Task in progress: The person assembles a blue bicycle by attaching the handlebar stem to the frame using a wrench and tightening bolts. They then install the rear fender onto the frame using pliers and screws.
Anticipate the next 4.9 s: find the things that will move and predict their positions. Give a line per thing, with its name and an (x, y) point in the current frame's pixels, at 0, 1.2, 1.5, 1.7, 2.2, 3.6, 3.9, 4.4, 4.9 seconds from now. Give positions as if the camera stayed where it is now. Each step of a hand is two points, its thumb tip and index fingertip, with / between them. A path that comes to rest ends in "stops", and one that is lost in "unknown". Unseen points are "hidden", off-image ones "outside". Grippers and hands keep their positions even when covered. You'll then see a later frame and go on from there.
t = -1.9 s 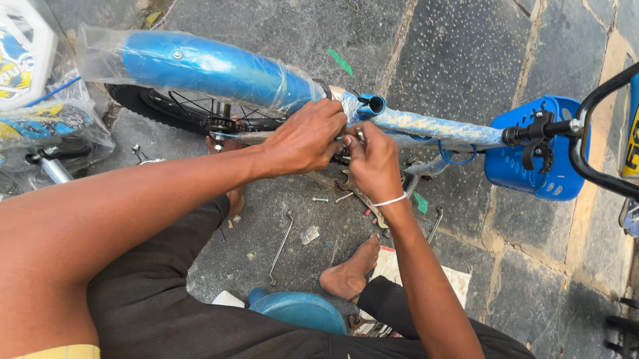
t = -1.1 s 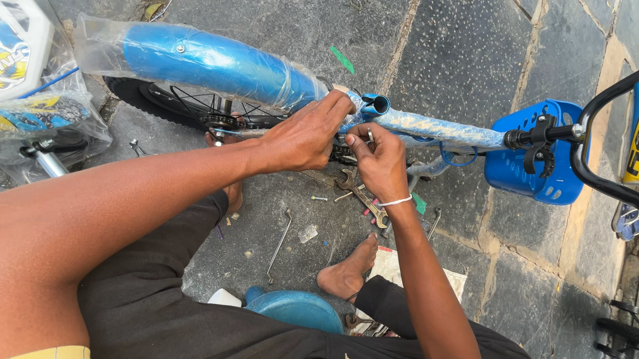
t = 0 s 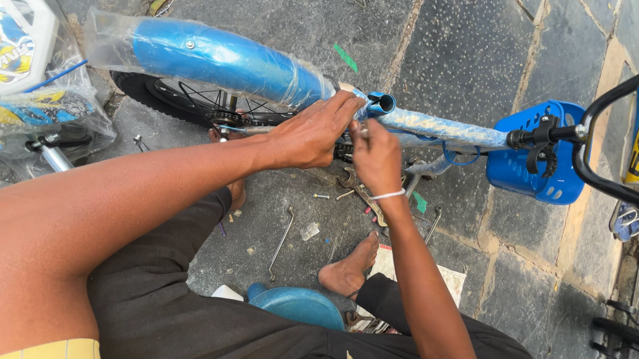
black brake caliper: (332, 87) (331, 92) (330, 92) (335, 88) (327, 115) (328, 125) stops
small silver nut: (363, 128) (364, 135) (358, 135) (366, 130) (346, 141) hidden hidden hidden hidden
left hand: (327, 144)/(359, 102) (322, 145)/(360, 101) (322, 145)/(361, 102) (322, 143)/(361, 101) (336, 55)/(374, 34) (321, 155)/(346, 113) (322, 152)/(340, 109) (333, 150)/(345, 114) (330, 146)/(346, 112)
right hand: (350, 122)/(360, 139) (349, 124)/(360, 146) (349, 123)/(358, 144) (347, 128)/(356, 139) (339, 130)/(348, 146) (314, 135)/(310, 132) (314, 136)/(311, 137) (313, 139)/(312, 142) (319, 139)/(321, 137)

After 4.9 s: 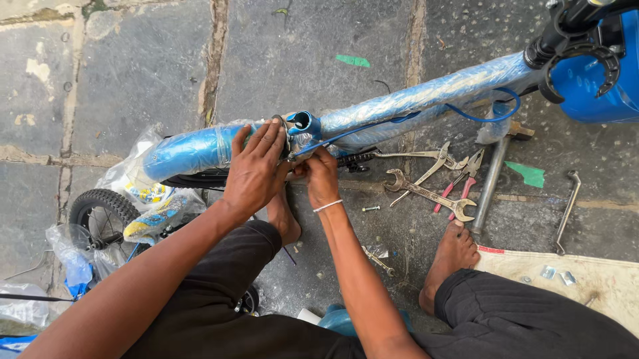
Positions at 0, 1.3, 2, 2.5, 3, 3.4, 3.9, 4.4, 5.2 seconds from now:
black brake caliper: (284, 146) (273, 149) (272, 146) (278, 142) (270, 132) (263, 133) (267, 138) (265, 133) (269, 132)
left hand: (289, 163)/(282, 127) (278, 133)/(272, 120) (278, 133)/(273, 120) (281, 160)/(279, 117) (275, 160)/(268, 123) (258, 155)/(266, 119) (271, 166)/(268, 115) (271, 151)/(261, 120) (284, 154)/(271, 120)
right hand: (306, 151)/(302, 151) (300, 145)/(294, 146) (298, 149)/(294, 146) (317, 147)/(312, 144) (342, 155)/(333, 162) (336, 159)/(333, 162) (308, 170)/(307, 163) (331, 172)/(333, 156) (292, 151)/(301, 142)

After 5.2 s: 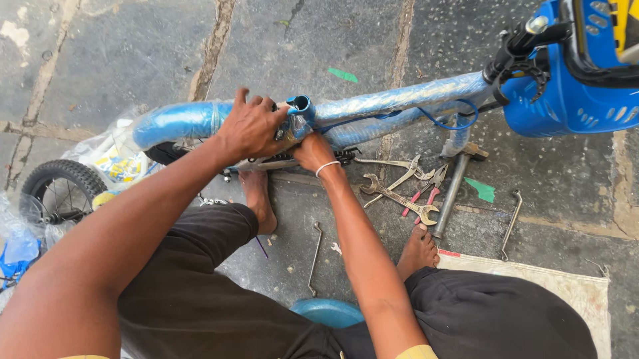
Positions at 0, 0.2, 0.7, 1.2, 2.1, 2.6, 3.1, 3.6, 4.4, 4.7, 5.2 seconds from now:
black brake caliper: (277, 126) (277, 125) (278, 122) (279, 120) (271, 133) (271, 132) (276, 131) (276, 127) (276, 123) (256, 111) (242, 105)
left hand: (290, 145)/(281, 114) (290, 141)/(278, 120) (284, 141)/(279, 111) (282, 152)/(272, 105) (254, 106)/(253, 110) (259, 100)/(254, 104) (258, 97)/(258, 92) (282, 146)/(281, 113) (286, 123)/(282, 111) (270, 115)/(267, 109) (257, 105)/(257, 99)

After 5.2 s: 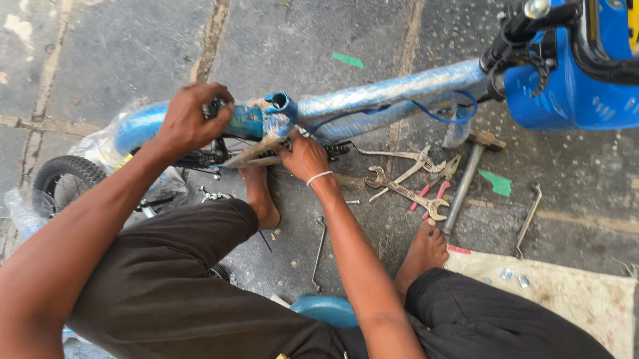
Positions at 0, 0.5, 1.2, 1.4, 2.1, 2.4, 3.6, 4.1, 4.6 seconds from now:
black brake caliper: (213, 110) (216, 103) (220, 93) (221, 90) (308, 194) (337, 196) (340, 176) (351, 174) (344, 175)
left hand: (230, 109)/(230, 102) (229, 123)/(230, 107) (234, 118)/(236, 110) (224, 90)/(224, 84) (313, 192)/(317, 183) (336, 187)/(337, 179) (322, 161)/(338, 164) stops
right hand: (277, 147)/(291, 135) (272, 160)/(275, 149) (274, 151)/(276, 149) (272, 153)/(276, 152) (368, 185)/(366, 184) (387, 195)/(387, 196) (356, 169)/(356, 164) (370, 163)/(370, 161) (359, 165)/(359, 163)

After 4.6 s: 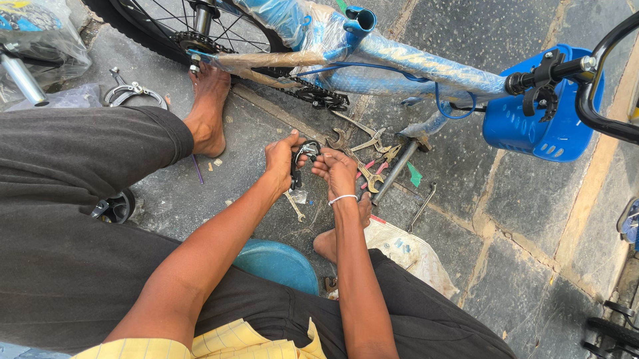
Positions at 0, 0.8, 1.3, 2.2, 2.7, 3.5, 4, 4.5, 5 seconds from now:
blue plastic-wrapped rear fender: (272, 10) (272, 10) (272, 10) (272, 10) (272, 10) (272, 10) (272, 10) outside outside
pink-handled pliers: (379, 164) (379, 164) (379, 164) (379, 164) (379, 164) (363, 169) (391, 149) (327, 191) (333, 183)
left hand: (295, 131)/(304, 141) (297, 130)/(305, 141) (300, 133)/(308, 143) (298, 132)/(307, 143) (300, 134)/(308, 145) (287, 152)/(293, 163) (310, 100)/(316, 82) (268, 32)/outside (263, 31)/outside
right hand: (325, 152)/(321, 150) (316, 154)/(318, 151) (319, 153)/(321, 152) (317, 155)/(319, 149) (322, 147)/(321, 162) (364, 162)/(371, 170) (384, 148)/(397, 150) (325, 181)/(328, 180) (320, 185)/(335, 181)

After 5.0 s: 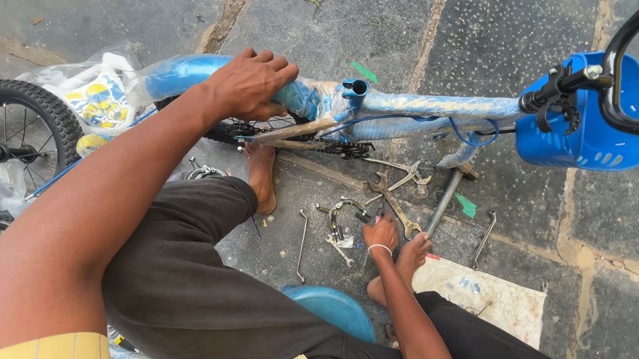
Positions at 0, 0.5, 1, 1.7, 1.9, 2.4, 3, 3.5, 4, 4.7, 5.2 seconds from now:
blue plastic-wrapped rear fender: (212, 74) (215, 78) (216, 84) (203, 79) (203, 78) (213, 80) (213, 79) (227, 98) (233, 85) (210, 77) (205, 76)
pink-handled pliers: (380, 221) (374, 236) (374, 236) (374, 236) (374, 236) (374, 236) (374, 236) (374, 236) (369, 233) (284, 141) (209, 112)
left hand: (281, 117)/(289, 77) (287, 128)/(285, 83) (232, 117)/(220, 62) (255, 106)/(228, 81) (241, 101)/(228, 89) (226, 84)/(214, 83) (217, 80)/(202, 82) (238, 123)/(252, 75) (244, 111)/(245, 65) (229, 110)/(222, 54) (228, 112)/(222, 53)
right hand: (370, 224)/(384, 217) (370, 99)/(384, 90) (369, 98)/(379, 91) (261, 118)/(267, 69) (262, 120)/(268, 71) (262, 131)/(265, 70) (261, 131)/(266, 73) (287, 132)/(282, 81) (363, 206)/(380, 205) (288, 184)/(297, 148) (256, 149)/(255, 103)

